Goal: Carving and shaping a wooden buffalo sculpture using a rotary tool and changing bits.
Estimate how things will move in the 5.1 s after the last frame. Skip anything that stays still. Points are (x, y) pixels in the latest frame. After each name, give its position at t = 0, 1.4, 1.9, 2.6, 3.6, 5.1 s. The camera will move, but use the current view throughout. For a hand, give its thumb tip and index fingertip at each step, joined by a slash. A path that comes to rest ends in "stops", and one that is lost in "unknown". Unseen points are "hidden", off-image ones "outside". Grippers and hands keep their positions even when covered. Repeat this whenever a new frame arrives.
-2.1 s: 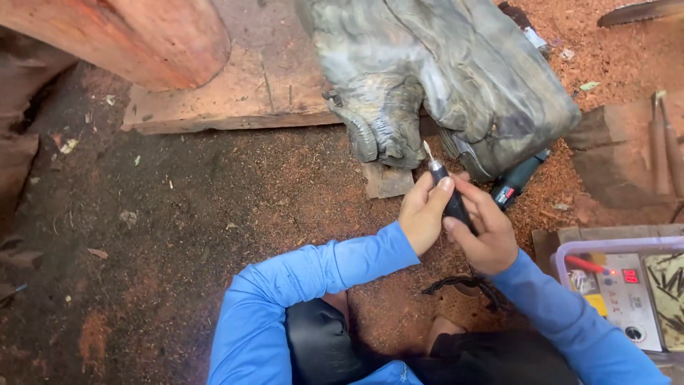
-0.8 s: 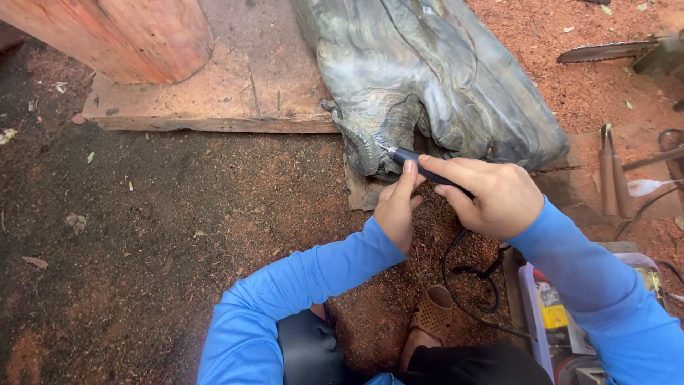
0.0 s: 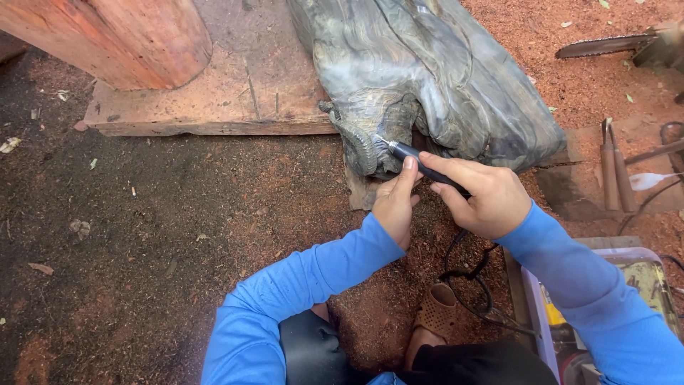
black pen-style rotary carving tool: (424, 167) (436, 173) (436, 179) (434, 176) (435, 175) (433, 184)
left hand: (410, 157)/(426, 164) (425, 165)/(439, 174) (423, 172)/(437, 178) (425, 170)/(437, 176) (426, 169)/(431, 172) (420, 176)/(425, 180)
right hand: (437, 182)/(422, 153) (445, 188)/(435, 161) (446, 194)/(438, 168) (442, 194)/(439, 166) (437, 193)/(439, 165) (437, 195)/(439, 171)

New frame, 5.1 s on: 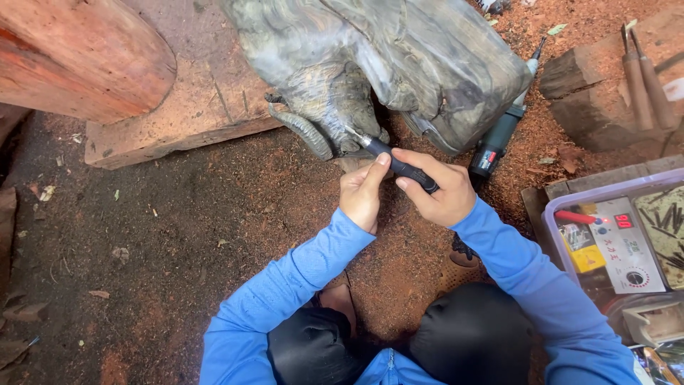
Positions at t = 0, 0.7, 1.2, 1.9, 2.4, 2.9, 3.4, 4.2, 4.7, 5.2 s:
black pen-style rotary carving tool: (398, 165) (398, 162) (399, 157) (399, 160) (401, 154) (403, 151) (392, 157) (394, 151) (390, 139) (381, 139)
left hand: (385, 159)/(394, 160) (381, 158)/(392, 160) (385, 158)/(394, 157) (384, 161)/(392, 159) (385, 152)/(392, 151) (390, 148)/(398, 150) (377, 153)/(385, 152) (382, 143)/(396, 148) (381, 137)/(397, 142) (368, 135)/(389, 135)
right hand: (401, 178)/(394, 154) (407, 174)/(398, 150) (407, 172)/(400, 148) (407, 172)/(400, 148) (403, 169)/(398, 142) (408, 173)/(405, 140) (403, 180)/(387, 141) (403, 174)/(393, 136) (398, 159)/(383, 123) (389, 159)/(368, 127)

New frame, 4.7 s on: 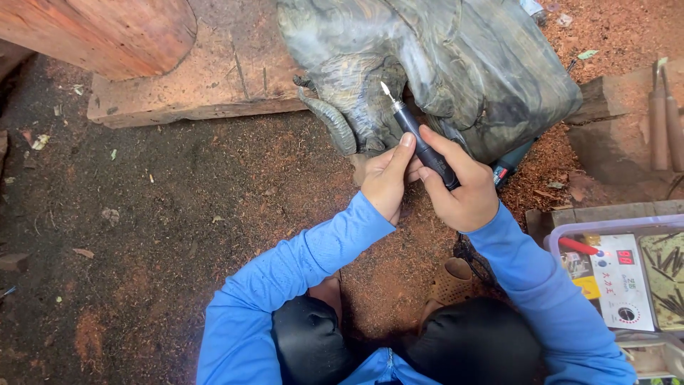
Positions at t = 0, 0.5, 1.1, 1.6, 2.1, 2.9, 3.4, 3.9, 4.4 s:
right hand: (428, 166)/(422, 127) (419, 164)/(404, 128) (413, 162)/(402, 125) (413, 164)/(407, 127) (416, 163)/(415, 126) (427, 169)/(431, 133) (424, 172)/(433, 135) (422, 169)/(429, 132) (429, 170)/(433, 134)

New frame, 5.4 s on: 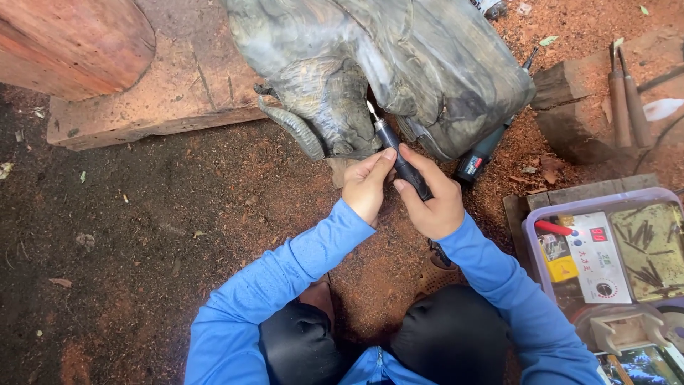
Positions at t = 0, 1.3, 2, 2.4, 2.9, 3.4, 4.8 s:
black pen-style rotary carving tool: (400, 158) (412, 189) (419, 183) (418, 177) (423, 179) (425, 164) (590, 186)
left hand: (390, 153)/(397, 152) (402, 180)/(405, 180) (406, 173)/(411, 172) (404, 167)/(411, 168) (416, 170)/(421, 170) (427, 165)/(437, 158) (420, 113)/(464, 124)
right hand: (401, 181)/(402, 147) (418, 209)/(408, 180) (425, 202)/(415, 174) (429, 199)/(417, 170) (423, 203)/(421, 163) (416, 192)/(422, 148) (551, 221)/(586, 184)

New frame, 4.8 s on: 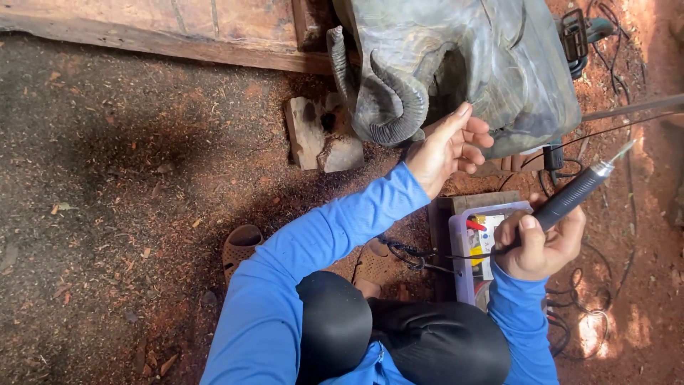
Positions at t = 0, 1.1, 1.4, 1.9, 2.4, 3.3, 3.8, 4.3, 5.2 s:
black pen-style rotary carving tool: (566, 198) (579, 192) (564, 184) (452, 165) (453, 167) (455, 164) (458, 166) (462, 164) (454, 167)
left hand: (460, 109)/(484, 131) (457, 174)/(468, 113) (463, 185)/(474, 150) (453, 149)/(464, 149) (451, 152)/(464, 156) (451, 149)/(464, 153) (456, 142)/(473, 150) (460, 143)/(471, 154) (447, 158)/(464, 165)
right hand: (533, 219)/(561, 196) (542, 215)/(567, 185) (521, 206)/(543, 182) (433, 195)/(465, 153) (436, 199)/(465, 155) (441, 196)/(468, 149) (441, 190)/(474, 150) (444, 188)/(473, 148) (437, 194)/(464, 153)

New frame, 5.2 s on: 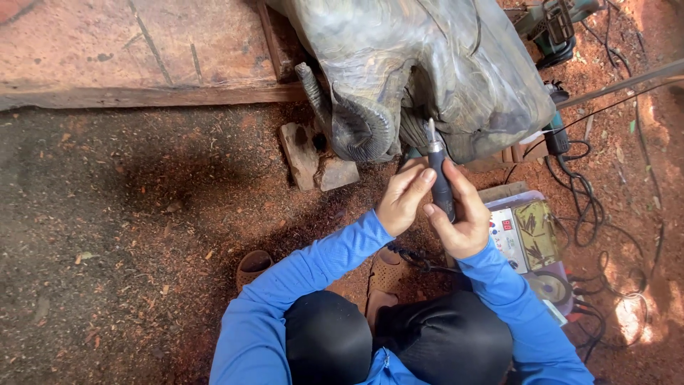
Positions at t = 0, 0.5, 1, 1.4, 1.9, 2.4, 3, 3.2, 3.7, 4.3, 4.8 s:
black pen-style rotary carving tool: (440, 180) (437, 176) (439, 175) (441, 161) (439, 173) (452, 164) (444, 163) (440, 160) (443, 168) (432, 163) (428, 156)
left hand: (432, 172)/(451, 176) (431, 167)/(441, 170) (434, 166)/(446, 164) (437, 149)/(449, 143) (429, 166)/(435, 168) (434, 150)/(441, 148) (419, 149)/(423, 149) (413, 145)/(417, 145) (422, 152)/(427, 156) (408, 150)/(413, 155) (403, 144)/(407, 150)
right hand: (428, 207)/(448, 166) (431, 198)/(450, 158) (428, 197)/(443, 161) (427, 181)/(447, 147) (432, 195)/(450, 159) (460, 182)/(460, 143) (461, 183)/(466, 141) (457, 181)/(466, 137) (451, 187)/(467, 147) (442, 184)/(457, 146) (441, 177)/(455, 137)

